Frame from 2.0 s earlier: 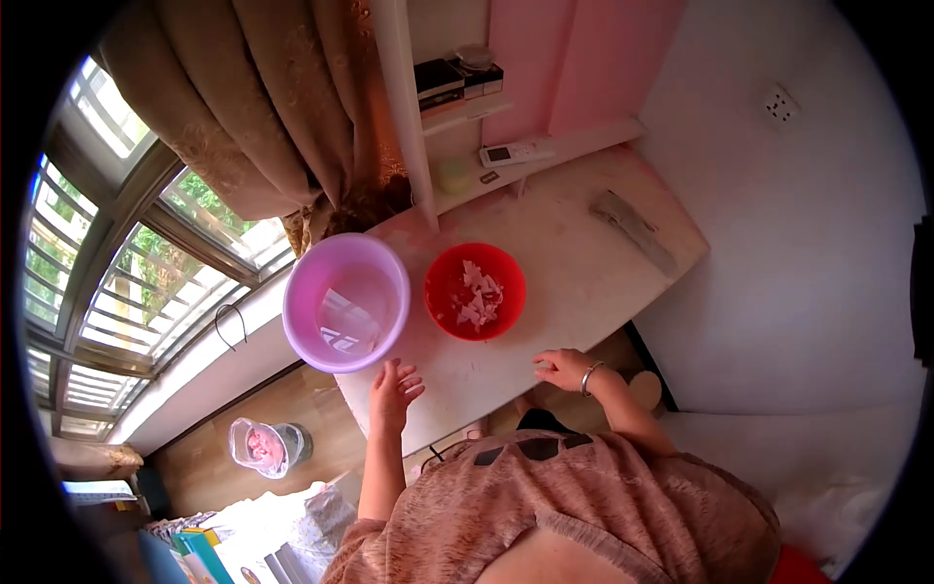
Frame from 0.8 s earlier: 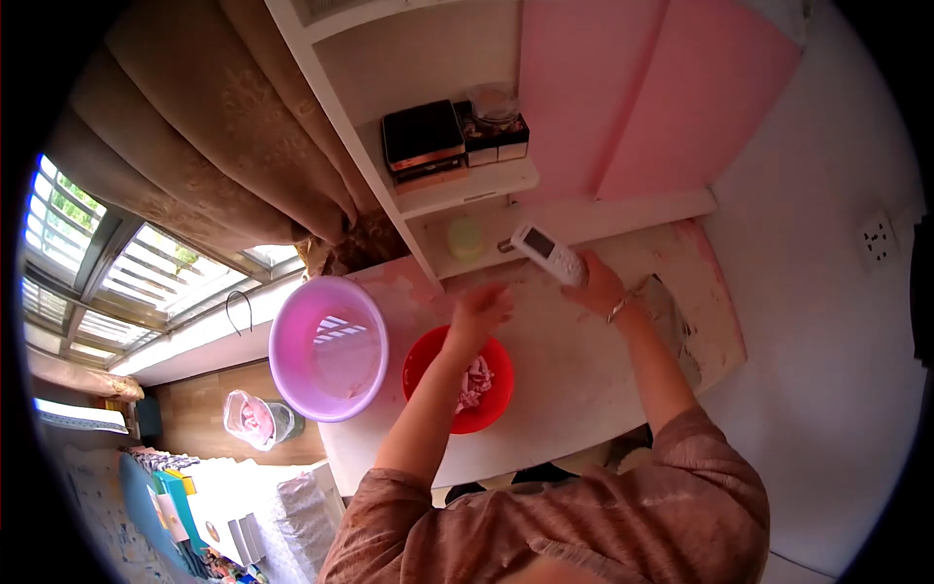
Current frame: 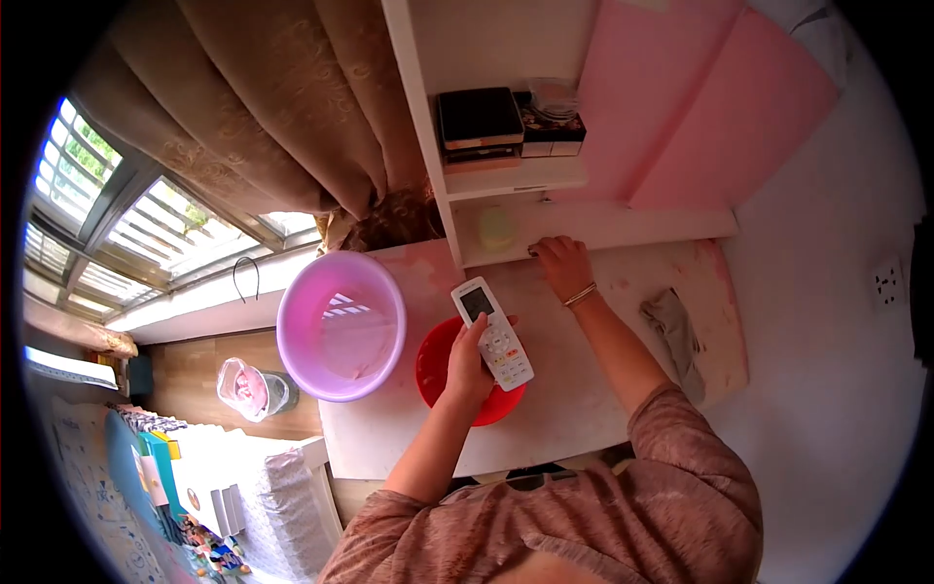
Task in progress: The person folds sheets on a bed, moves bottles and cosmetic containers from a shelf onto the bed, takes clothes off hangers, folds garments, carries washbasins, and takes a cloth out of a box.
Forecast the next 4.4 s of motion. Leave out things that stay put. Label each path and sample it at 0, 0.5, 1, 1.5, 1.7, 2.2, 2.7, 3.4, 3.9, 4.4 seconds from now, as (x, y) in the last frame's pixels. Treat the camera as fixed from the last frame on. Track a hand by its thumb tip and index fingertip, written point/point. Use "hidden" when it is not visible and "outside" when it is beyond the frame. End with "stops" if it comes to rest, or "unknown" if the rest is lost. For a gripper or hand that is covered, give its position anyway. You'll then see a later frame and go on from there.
white remote control: (492, 333) (487, 335) (489, 330) (447, 375) (393, 459) outside outside outside outside (194, 576)
small dark clip: (536, 251) (549, 237) hidden hidden hidden hidden outside outside outside hidden
pale green round jar: (496, 228) (496, 228) (495, 227) (505, 312) (446, 414) (285, 578) outside outside outside (188, 563)
left hand: (484, 318)/(494, 311) (482, 320)/(489, 315) (484, 318)/(492, 308) (454, 355)/(460, 343) (409, 430)/(421, 412) (288, 583)/(290, 570) outside outside outside (193, 574)/(192, 570)
right hand: (540, 263)/(538, 251) (545, 242)/(541, 221) (484, 250)/(501, 209) (501, 335)/(509, 284) (444, 441)/(430, 392) outside/(265, 574) outside outside outside (192, 569)/(181, 559)

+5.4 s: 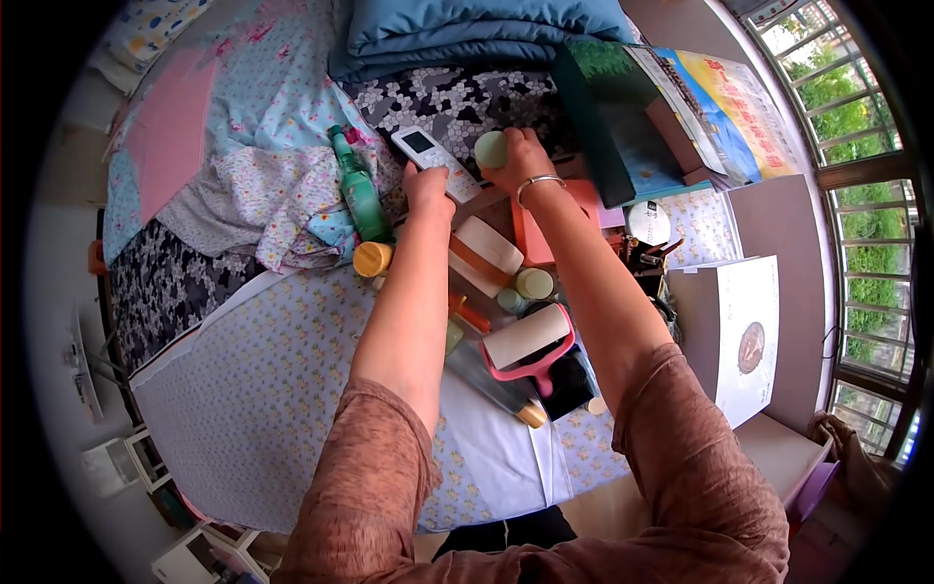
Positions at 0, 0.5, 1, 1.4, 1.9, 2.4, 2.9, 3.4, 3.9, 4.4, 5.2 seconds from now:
small dark clip: hidden hidden (645, 143) (675, 233) (658, 275) hidden hidden hidden hidden hidden hidden
left hand: (444, 167)/(430, 150) (438, 164)/(420, 153) (512, 185)/(511, 162) (515, 225)/(520, 205) (532, 294)/(539, 278) (495, 402)/(500, 393) outside/(556, 577) outside outside outside (825, 554)/(829, 546)
right hand: (488, 170)/(506, 137) (566, 138)/(555, 108) (651, 145)/(647, 139) (684, 233)/(680, 230) (667, 284)/(664, 283) (717, 366)/(711, 362) outside outside outside outside (825, 560)/(821, 555)

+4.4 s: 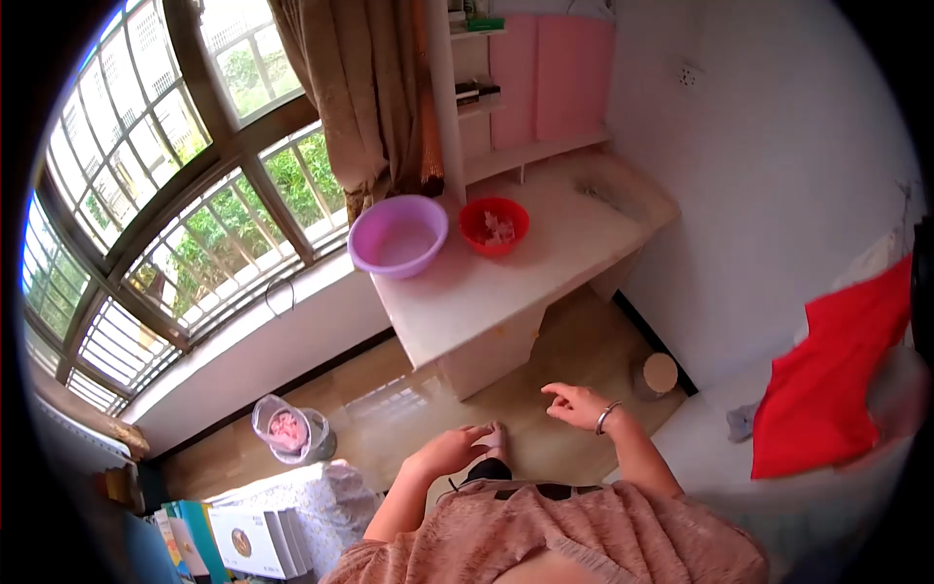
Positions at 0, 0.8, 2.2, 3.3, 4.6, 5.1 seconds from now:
stack of flat black makeup cases: (466, 93) (466, 93) (478, 89) (491, 91) (367, 552) outside
dark box topped with a clear container: (487, 89) (487, 89) (501, 88) (519, 87) (366, 500) outside
left hand: (485, 448)/(488, 431) (488, 101)/(477, 102) (471, 83)/(462, 104) (489, 85)/(482, 102) (371, 554)/(359, 555) outside
right hand: (548, 412)/(545, 393) (511, 78)/(511, 95) (498, 72)/(499, 89) (516, 74)/(512, 91) (362, 504)/(354, 487) outside/(287, 572)

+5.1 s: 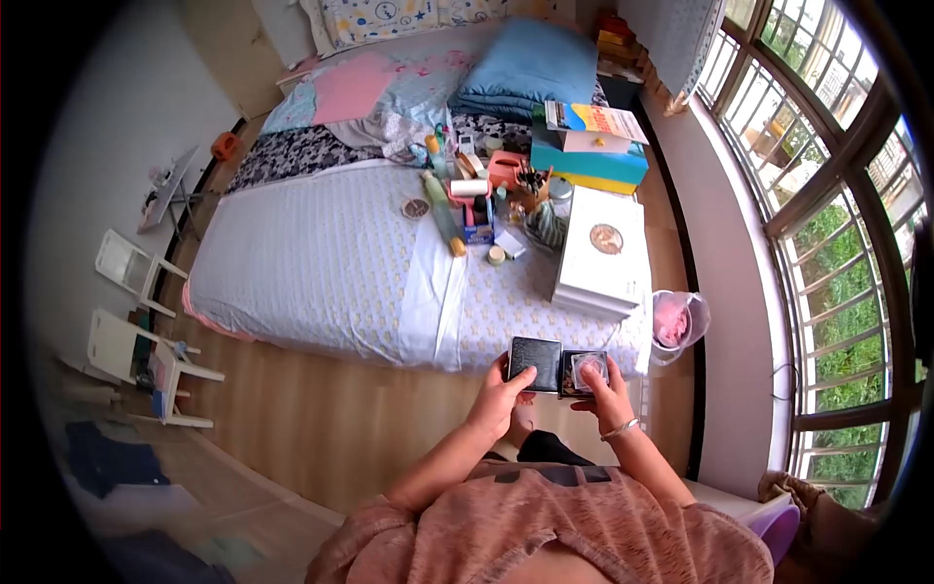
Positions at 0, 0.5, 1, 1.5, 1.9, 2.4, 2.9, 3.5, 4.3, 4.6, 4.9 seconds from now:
stack of flat black makeup cases: (534, 365) (465, 193) (465, 126) (473, 122) (476, 126) (489, 129) (489, 129) hidden hidden hidden hidden
dark box topped with a clear container: (587, 372) (503, 196) (495, 125) (507, 124) (511, 138) (510, 124) (507, 104) hidden hidden hidden hidden
left hand: (532, 370)/(525, 353) (464, 204)/(462, 203) (466, 132)/(464, 136) (474, 125)/(468, 129) (476, 128)/(472, 134) (474, 127)/(467, 131) (458, 141)/(472, 138) (538, 309)/(535, 317) (700, 578)/outside outside unknown
right hand: (588, 366)/(601, 357) (505, 194)/(524, 203) (494, 121)/(511, 139) (504, 120)/(521, 128) (507, 134)/(524, 137) (509, 130)/(519, 130) (527, 236)/(532, 234) (554, 422)/(569, 414) outside outside unknown

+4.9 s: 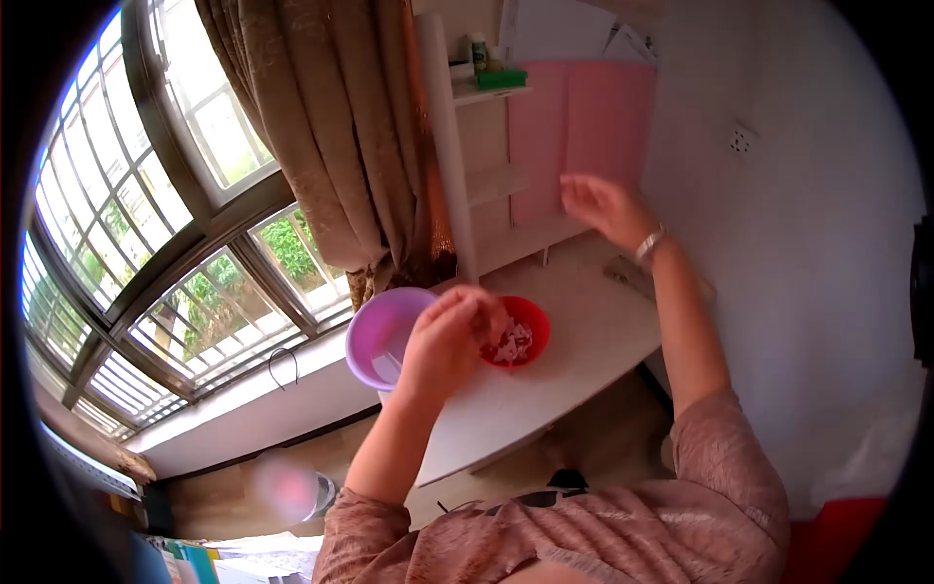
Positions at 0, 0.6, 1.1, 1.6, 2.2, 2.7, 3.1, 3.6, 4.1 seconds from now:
pair of bright green boxes: (501, 79) (501, 80) (513, 81) (495, 99) (495, 83) (498, 78) (497, 77) (501, 79) (543, 114)
bunch of small white-capped bottles: (483, 54) (483, 54) (483, 54) (483, 54) (480, 54) (479, 54) (493, 54) (506, 59) (564, 84)
left hand: (469, 303)/(486, 306) (511, 97)/(516, 99) (520, 81)/(526, 91) (501, 83)/(496, 88) (504, 69)/(499, 73) (512, 65)/(498, 69) (512, 64)/(501, 66) (518, 70)/(509, 71) (568, 119)/(555, 111)
right hand: (569, 206)/(564, 185) (510, 88)/(507, 69) (520, 92)/(515, 75) (511, 65)/(510, 68) (470, 61)/(474, 50) (472, 57)/(466, 52) (483, 49)/(473, 46) (493, 48)/(482, 46) (546, 82)/(548, 66)

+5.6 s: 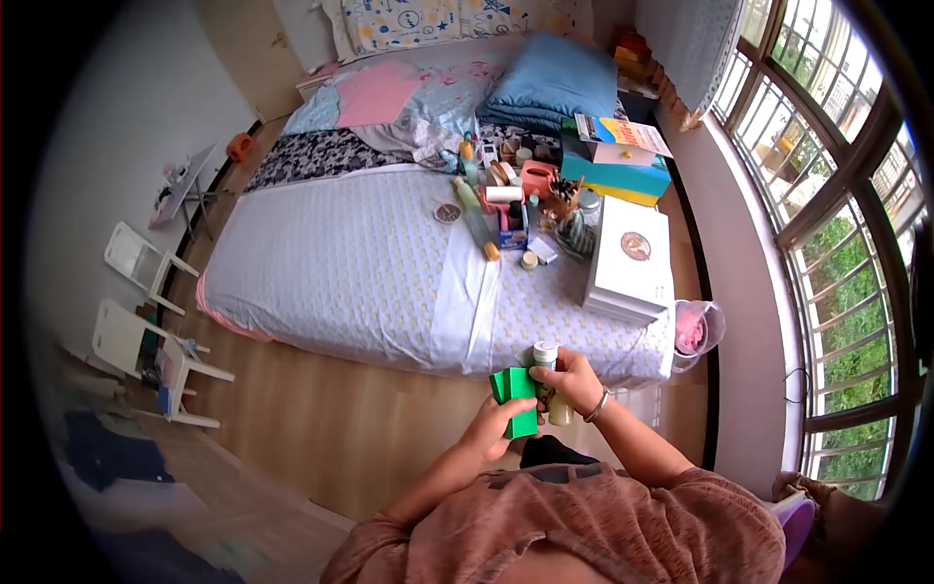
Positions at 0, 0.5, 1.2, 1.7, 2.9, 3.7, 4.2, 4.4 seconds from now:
pair of bright green boxes: (515, 401) (447, 230) (485, 127) (495, 133) (524, 122) hidden hidden hidden
bunch of small white-capped bottles: (549, 383) (487, 242) (513, 140) (510, 150) hidden hidden hidden hidden
left hand: (530, 401)/(535, 389) (465, 256)/(472, 256) (498, 132)/(496, 137) (506, 140)/(503, 147) (475, 255)/(485, 250) (516, 551)/(538, 554) outside outside
right hand: (535, 373)/(532, 363) (480, 237)/(478, 239) (505, 137)/(511, 134) (506, 151)/(510, 144) (497, 307)/(496, 306) outside outside outside

